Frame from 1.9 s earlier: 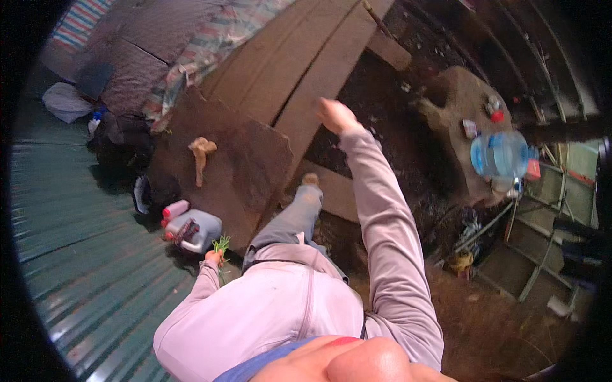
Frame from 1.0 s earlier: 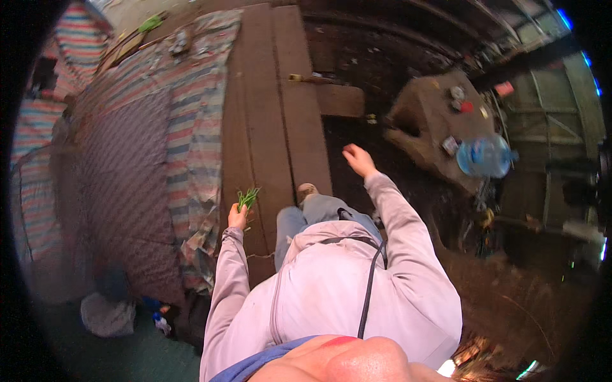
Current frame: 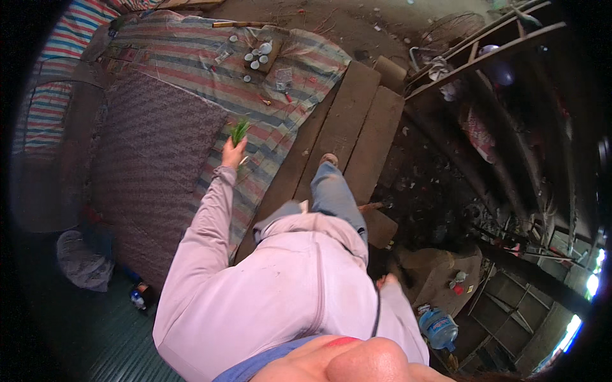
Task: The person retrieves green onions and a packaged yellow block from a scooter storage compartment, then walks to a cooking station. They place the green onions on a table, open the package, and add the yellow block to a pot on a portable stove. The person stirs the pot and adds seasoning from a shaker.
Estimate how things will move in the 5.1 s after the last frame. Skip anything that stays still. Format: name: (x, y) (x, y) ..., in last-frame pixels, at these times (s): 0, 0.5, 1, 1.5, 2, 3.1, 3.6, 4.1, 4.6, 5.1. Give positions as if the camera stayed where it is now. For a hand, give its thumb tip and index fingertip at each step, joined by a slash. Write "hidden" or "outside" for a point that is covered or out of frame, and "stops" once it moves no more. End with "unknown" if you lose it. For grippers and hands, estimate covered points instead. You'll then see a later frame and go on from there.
bunch of green onions: (238, 136) (231, 165) outside outside outside outside outside outside outside outside
left hand: (247, 141)/(245, 141) (237, 168)/(234, 171) outside (295, 5)/(293, 7) outside outside outside outside outside outside
right hand: (384, 268)/(381, 270) (394, 45)/(391, 49) (404, 101)/(403, 106) outside outside outside outside outside outside outside

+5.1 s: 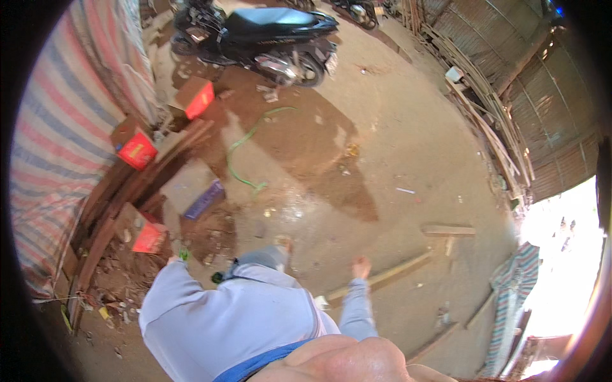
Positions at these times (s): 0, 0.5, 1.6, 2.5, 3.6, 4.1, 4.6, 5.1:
bunch of green onions: (183, 255) (355, 140) (367, 31) (273, 16) outside outside stops
left hand: (193, 250)/(189, 253) (353, 146)/(348, 145) (365, 32)/(363, 32) (277, 15)/(274, 17) outside/(224, 0) outside stops
right hand: (350, 257)/(348, 260) (372, 227)/(367, 230) (375, 75)/(376, 79) (306, 1)/(306, 3) outside outside stops

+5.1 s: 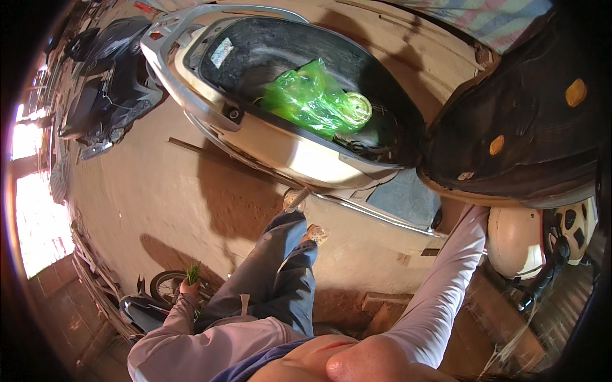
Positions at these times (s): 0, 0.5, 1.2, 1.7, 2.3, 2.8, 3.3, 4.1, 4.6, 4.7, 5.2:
bunch of green onions: (192, 276) (194, 286) (188, 284) (197, 277) (183, 255) (106, 230) (78, 222) (57, 183) (51, 146) (51, 135) (64, 80)
yellow block in clear plastic bag: hidden (460, 198) (443, 208) (429, 215) (294, 253) (112, 198) (70, 213) (53, 177) (50, 144) (51, 134) (64, 80)
left hand: (198, 279)/(195, 276) (201, 289)/(197, 287) (194, 288)/(191, 286) (205, 280)/(203, 278) (186, 263)/(185, 258) (107, 234)/(107, 228) (78, 216)/(77, 217) (58, 180)/(58, 179) (51, 145)/(52, 144) (52, 135)/(52, 133) (63, 82)/(64, 80)
right hand: (480, 187)/(479, 196) (483, 192)/(480, 202) (478, 181)/(474, 192) (446, 214)/(443, 221) (299, 249)/(308, 248) (112, 199)/(116, 199) (64, 214)/(66, 214) (47, 179)/(48, 179) (47, 142)/(48, 140) (49, 133)/(50, 129) (64, 80)/(65, 75)

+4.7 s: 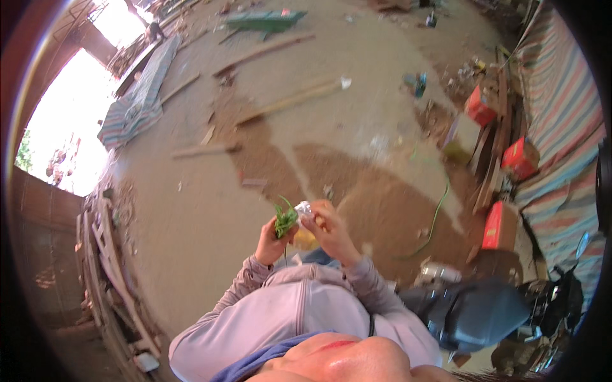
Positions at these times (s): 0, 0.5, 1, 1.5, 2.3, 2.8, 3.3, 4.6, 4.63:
bunch of green onions: (285, 221) (372, 71) (371, 10) outside outside outside outside outside outside
yellow block in clear plastic bag: (306, 232) (379, 78) (378, 15) (416, 1) outside outside outside outside outside
left hand: (297, 229)/(296, 221) (373, 76)/(374, 73) (373, 12)/(374, 10) outside outside outside outside outside outside
right hand: (303, 224)/(308, 207) (382, 81)/(394, 73) (389, 20)/(390, 18) (419, 4)/(420, 5) outside outside outside outside outside

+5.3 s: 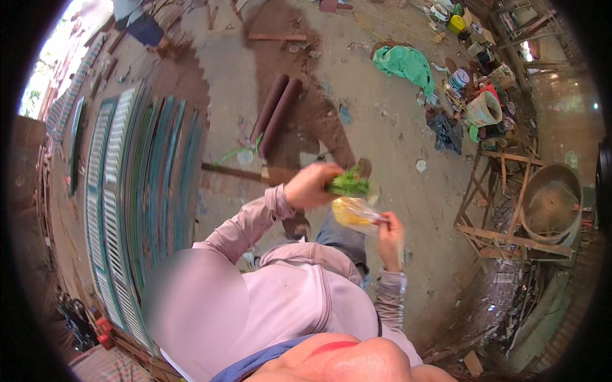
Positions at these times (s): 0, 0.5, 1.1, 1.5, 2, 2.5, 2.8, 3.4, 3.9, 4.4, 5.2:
bunch of green onions: (346, 184) (268, 171) outside outside outside outside outside outside outside outside outside
yellow block in clear plastic bag: (354, 214) (419, 57) outside outside outside outside outside outside outside outside outside
left hand: (337, 193)/(341, 182) (276, 150)/(272, 153) outside outside outside outside outside outside outside outside outside
right hand: (380, 218)/(375, 219) (430, 57)/(433, 64) outside outside outside outside outside outside outside outside outside

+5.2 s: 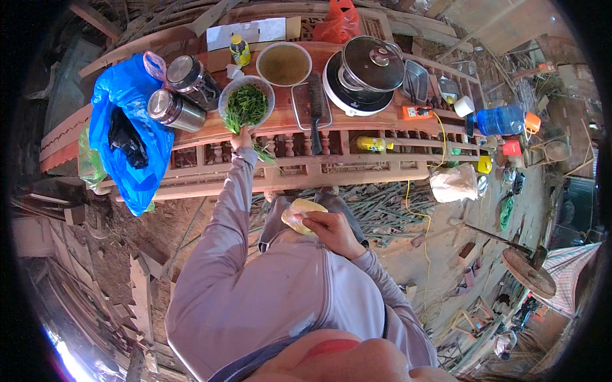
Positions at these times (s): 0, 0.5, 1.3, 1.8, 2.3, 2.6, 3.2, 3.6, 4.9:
bunch of green onions: (237, 128) (219, 155) (241, 127) (238, 126) (223, 131) (219, 125) (255, 159) (247, 113) (307, 99)
yellow block in clear plastic bag: (303, 215) (354, 197) (333, 209) (324, 205) (321, 200) (316, 200) (297, 162) (307, 179) (337, 182)
white bowl of chopped greens: (247, 102) (248, 127) (251, 108) (250, 103) stops
left hand: (244, 123)/(244, 123) (229, 151)/(231, 156) (247, 130)/(247, 132) (244, 125)/(244, 133) (232, 125)/(233, 128) (229, 122)/(231, 125) (262, 158)/(266, 160) (249, 127)/(240, 120) (310, 118)/(303, 107)
right hand: (306, 222)/(302, 216) (340, 215)/(333, 209) (340, 202)/(333, 198) (331, 210)/(324, 205) (327, 207)/(320, 204) (319, 205)/(313, 201) (308, 157)/(299, 150) (321, 169)/(313, 162) (347, 181)/(339, 172)

